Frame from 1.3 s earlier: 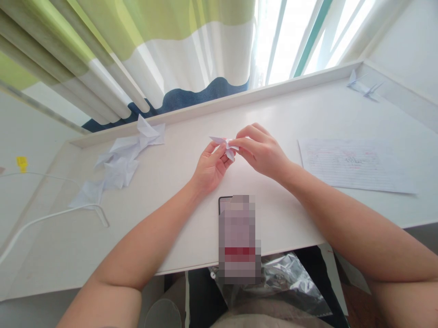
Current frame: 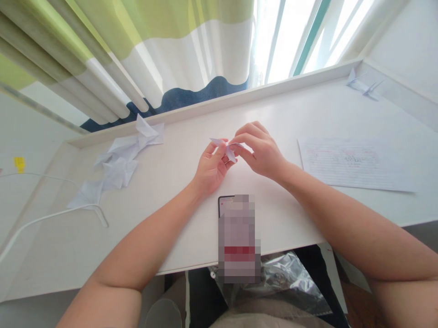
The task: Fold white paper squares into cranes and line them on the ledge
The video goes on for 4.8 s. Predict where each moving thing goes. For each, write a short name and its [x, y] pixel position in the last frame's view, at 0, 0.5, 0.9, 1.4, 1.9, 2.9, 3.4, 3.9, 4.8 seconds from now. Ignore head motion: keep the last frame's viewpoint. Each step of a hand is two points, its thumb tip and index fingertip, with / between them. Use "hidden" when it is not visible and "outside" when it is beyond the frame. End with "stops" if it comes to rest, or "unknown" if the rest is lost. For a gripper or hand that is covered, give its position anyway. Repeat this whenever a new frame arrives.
left hand: [227, 138]/[226, 143] [219, 135]/[224, 140] [223, 139]/[225, 140] [222, 139]/[225, 140] [227, 142]/[230, 144] [227, 142]/[225, 142] [230, 147]/[226, 142] [232, 146]/[222, 141] [226, 141]/[221, 138]
right hand: [232, 146]/[231, 150] [234, 149]/[225, 148] [234, 147]/[225, 148] [233, 148]/[228, 151] [233, 148]/[230, 148] [236, 149]/[227, 150] [233, 150]/[231, 148] [228, 150]/[229, 148] [226, 149]/[224, 144]

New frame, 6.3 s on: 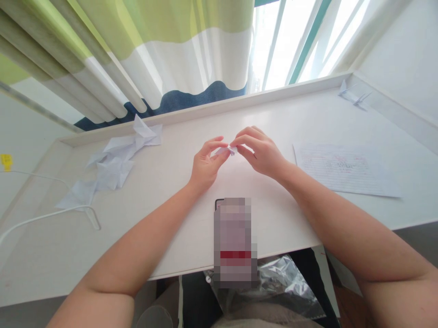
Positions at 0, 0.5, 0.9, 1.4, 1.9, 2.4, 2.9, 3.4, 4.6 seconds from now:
partly folded white paper crane: [228, 150] [231, 151] [229, 155] [232, 159] [230, 160] [229, 148] stops
left hand: [231, 152]/[226, 148] [229, 150]/[227, 150] [225, 152]/[228, 152] [228, 160]/[232, 159] [226, 156]/[229, 157] [229, 151]/[220, 139] [228, 154]/[223, 146] stops
right hand: [236, 146]/[230, 151] [234, 150]/[227, 152] [234, 153]/[230, 158] [236, 157]/[229, 160] [233, 156]/[232, 162] [235, 148]/[231, 152] [231, 151]/[225, 147] [233, 148]/[225, 140] [231, 148]/[229, 144]

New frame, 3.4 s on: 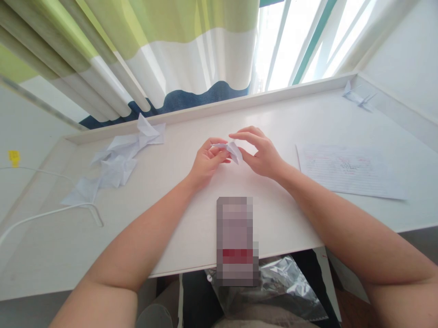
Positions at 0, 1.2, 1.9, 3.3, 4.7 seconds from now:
right hand: [235, 148]/[228, 140] [234, 147]/[231, 144] [231, 151]/[231, 151] [233, 151]/[235, 155] [233, 146]/[233, 146]

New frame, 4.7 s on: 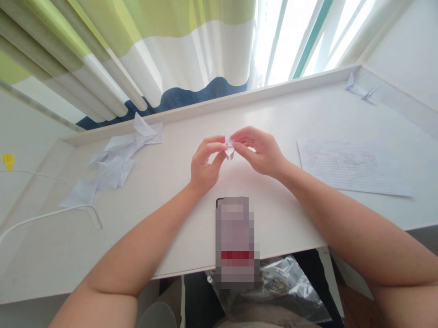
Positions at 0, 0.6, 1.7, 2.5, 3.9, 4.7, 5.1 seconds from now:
left hand: [227, 153]/[229, 150] [228, 154]/[233, 155] [224, 151]/[230, 148] [227, 150]/[219, 142] [226, 150]/[225, 146] [232, 153]/[219, 145] [227, 151]/[222, 144]
right hand: [232, 144]/[231, 145] [231, 141]/[237, 139] [229, 146]/[231, 148] [231, 151]/[235, 153] [238, 149]/[236, 150] [230, 147]/[234, 150] [233, 143]/[236, 144]

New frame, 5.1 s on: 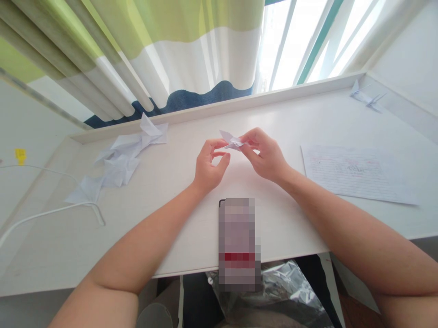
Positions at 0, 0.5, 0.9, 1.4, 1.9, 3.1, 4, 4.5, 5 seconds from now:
partly folded white paper crane: [232, 141] [232, 143] [232, 142] [233, 145] [233, 143] [232, 149] [231, 147] [233, 150] [230, 153]
left hand: [232, 153]/[227, 146] [233, 150]/[230, 150] [231, 150]/[231, 151] [232, 154]/[233, 153] [230, 154]/[232, 153] [231, 148]/[230, 156] [234, 150]/[224, 145] [235, 155]/[232, 150] [229, 147]/[228, 154]
right hand: [238, 145]/[241, 146] [231, 154]/[234, 153] [239, 147]/[234, 148] [238, 147]/[236, 152] [240, 146]/[235, 152] [239, 148]/[236, 155] [229, 154]/[233, 152] [233, 151]/[237, 154] [230, 160]/[231, 151]

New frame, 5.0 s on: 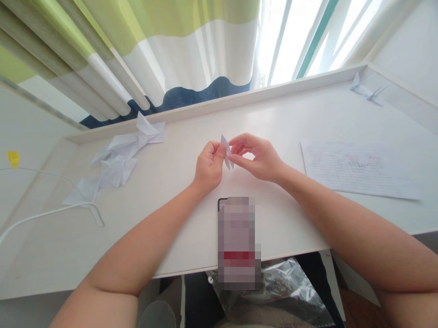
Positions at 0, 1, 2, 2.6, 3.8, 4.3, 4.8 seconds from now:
right hand: [227, 158]/[228, 149] [230, 157]/[224, 152] [238, 145]/[234, 150] [237, 147]/[232, 150] [231, 146]/[235, 147] [229, 145]/[237, 145] [228, 152]/[232, 154]

